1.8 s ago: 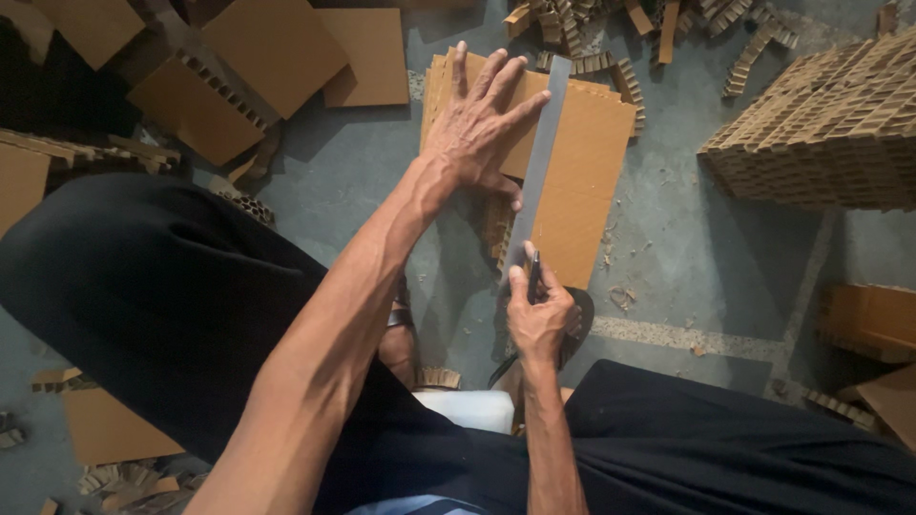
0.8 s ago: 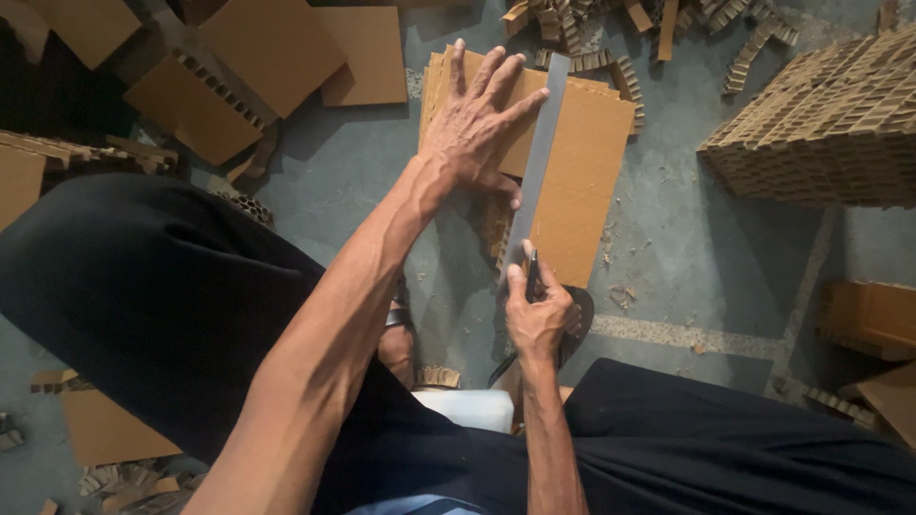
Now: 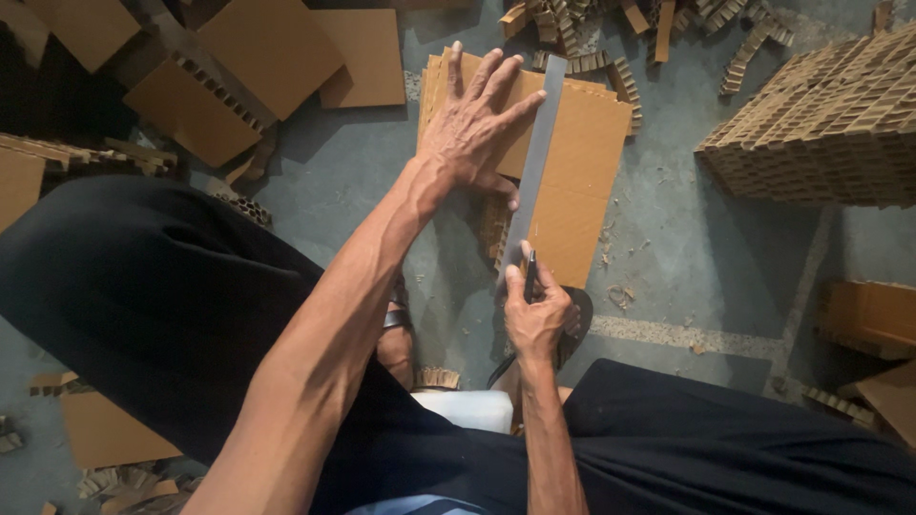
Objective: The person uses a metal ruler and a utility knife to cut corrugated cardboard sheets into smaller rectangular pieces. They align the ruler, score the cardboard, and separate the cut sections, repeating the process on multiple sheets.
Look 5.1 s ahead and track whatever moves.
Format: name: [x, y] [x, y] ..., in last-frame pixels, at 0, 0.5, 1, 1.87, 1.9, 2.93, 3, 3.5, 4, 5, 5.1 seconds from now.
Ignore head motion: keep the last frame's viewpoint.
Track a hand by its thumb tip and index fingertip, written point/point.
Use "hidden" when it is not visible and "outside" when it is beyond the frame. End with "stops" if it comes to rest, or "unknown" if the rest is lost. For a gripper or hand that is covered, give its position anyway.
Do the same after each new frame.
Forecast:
metal ruler: [531, 176] [531, 176] [535, 172] [550, 161] [550, 163] [541, 164] [541, 163] [542, 163] [546, 151] [603, 187] [604, 187]
black and blue utility knife: [531, 282] [530, 280] [528, 280] [552, 287] [555, 281] [572, 148] [573, 147] [570, 168] [538, 312] [583, 313] [586, 311]
left hand: [505, 214]/[541, 89] [505, 212]/[541, 89] [518, 172]/[555, 82] [504, 215]/[554, 94] [504, 216]/[554, 93] [520, 196]/[556, 102] [517, 201]/[559, 97] [514, 209]/[552, 102] [510, 217]/[551, 87] [503, 191]/[544, 71] [503, 183]/[543, 68]
right hand: [513, 269]/[526, 243] [513, 269]/[526, 241] [512, 266]/[525, 243] [536, 268]/[545, 246] [540, 266]/[545, 244] [567, 130]/[582, 104] [568, 125]/[580, 102] [569, 146]/[577, 117] [529, 288]/[541, 258] [558, 288]/[568, 301] [560, 286]/[574, 290]

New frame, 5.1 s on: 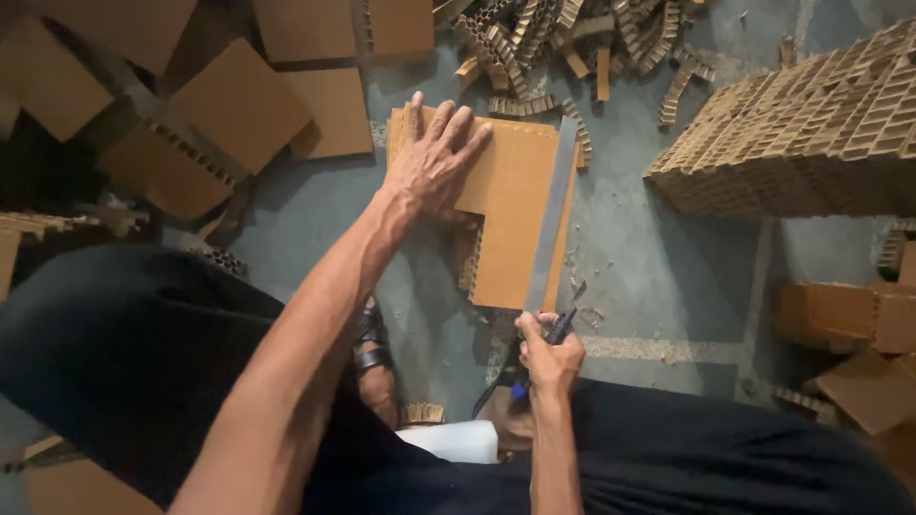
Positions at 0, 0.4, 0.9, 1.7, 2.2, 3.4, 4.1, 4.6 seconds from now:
black and blue utility knife: [552, 338] [538, 277] [517, 191] [532, 192] [520, 253] [500, 348] [495, 343] [512, 366]
L-shaped cardboard sheet: [502, 195] [502, 195] [502, 195] [502, 195] [502, 195] [502, 195] [502, 195] [508, 154]
left hand: [462, 226]/[485, 123] [456, 227]/[483, 128] [460, 226]/[484, 128] [463, 231]/[484, 130] [461, 233]/[483, 130] [465, 223]/[485, 126] [457, 219]/[479, 125] [472, 204]/[480, 110]
right hand: [526, 316]/[540, 318] [533, 266]/[545, 240] [512, 177]/[524, 153] [520, 160]/[521, 137] [511, 228]/[509, 206] [491, 329]/[497, 301] [485, 329]/[493, 301] [499, 376]/[510, 347]

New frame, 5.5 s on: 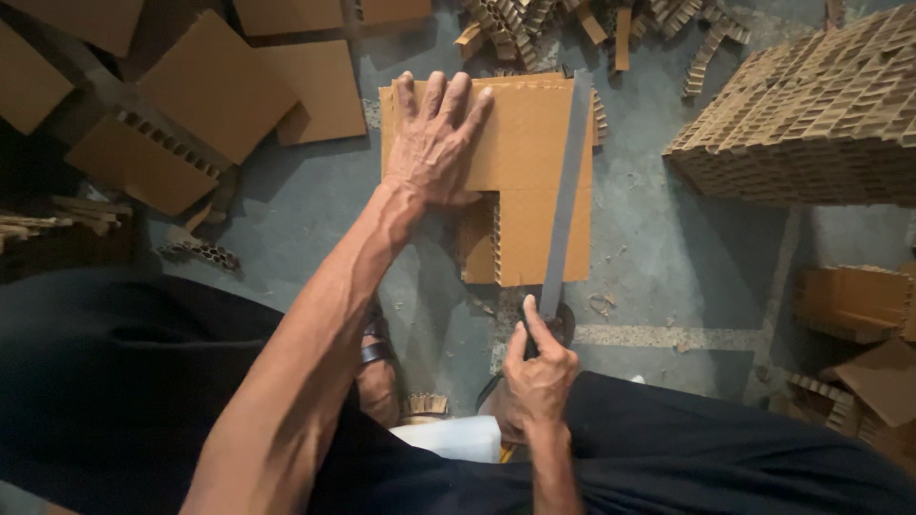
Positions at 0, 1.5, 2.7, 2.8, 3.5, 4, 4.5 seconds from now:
metal ruler: [567, 196] [567, 196] [567, 196] [567, 196] [616, 239] [552, 210] [549, 199]
black and blue utility knife: [530, 343] [516, 185] [515, 244] [513, 276] [570, 320] [534, 292] [543, 283]
L-shaped cardboard sheet: [511, 167] [512, 177] [514, 176] [511, 175] [508, 168] [493, 185] [497, 196]
left hand: [474, 204]/[483, 92] [455, 204]/[480, 96] [469, 204]/[482, 92] [466, 206]/[479, 92] [510, 241]/[419, 131] [470, 240]/[410, 160] [468, 222]/[417, 136]
right hand: [522, 331]/[532, 300] [516, 169]/[533, 142] [507, 231]/[511, 208] [511, 272]/[514, 254] [537, 299]/[553, 284] [510, 271]/[520, 249] [522, 265]/[530, 241]

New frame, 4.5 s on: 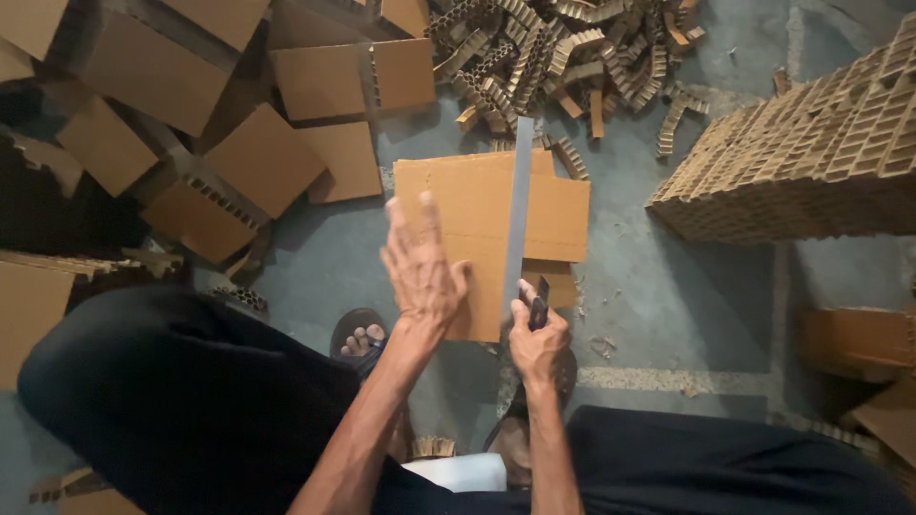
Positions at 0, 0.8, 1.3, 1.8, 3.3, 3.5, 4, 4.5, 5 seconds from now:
black and blue utility knife: [537, 318] [536, 318] [535, 317] [536, 315] [545, 263] [538, 237] [536, 233] [539, 253] [536, 314]
left hand: [467, 263]/[421, 191] [508, 265]/[493, 174] [508, 265]/[510, 187] [508, 262]/[512, 189] [507, 265]/[516, 188] [510, 262]/[518, 190] [511, 257]/[518, 191] [512, 244]/[520, 192] [509, 260]/[516, 185]
right hand: [518, 301]/[523, 280] [517, 306]/[524, 284] [516, 303]/[523, 281] [516, 303]/[524, 280] [537, 257]/[553, 237] [531, 223]/[546, 199] [528, 208]/[538, 186] [533, 234]/[535, 217] [525, 295]/[543, 288]

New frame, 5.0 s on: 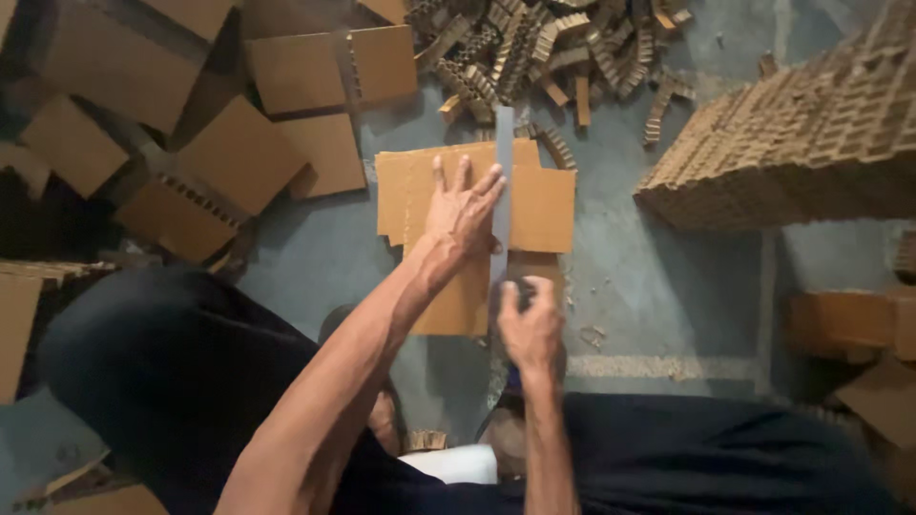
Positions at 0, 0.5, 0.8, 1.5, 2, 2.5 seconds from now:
metal ruler: [501, 217] [546, 210] stops
black and blue utility knife: [521, 309] [561, 293] [532, 251] [522, 219] [533, 209] [533, 256]
left hand: [494, 255]/[499, 180] [464, 361]/[468, 240] [464, 328]/[474, 244] [472, 351]/[475, 242] stops
right hand: [510, 290]/[528, 283] [540, 276]/[558, 273] [529, 239]/[546, 215] [512, 190]/[514, 177] [521, 181]/[516, 171] [519, 227]/[515, 219]

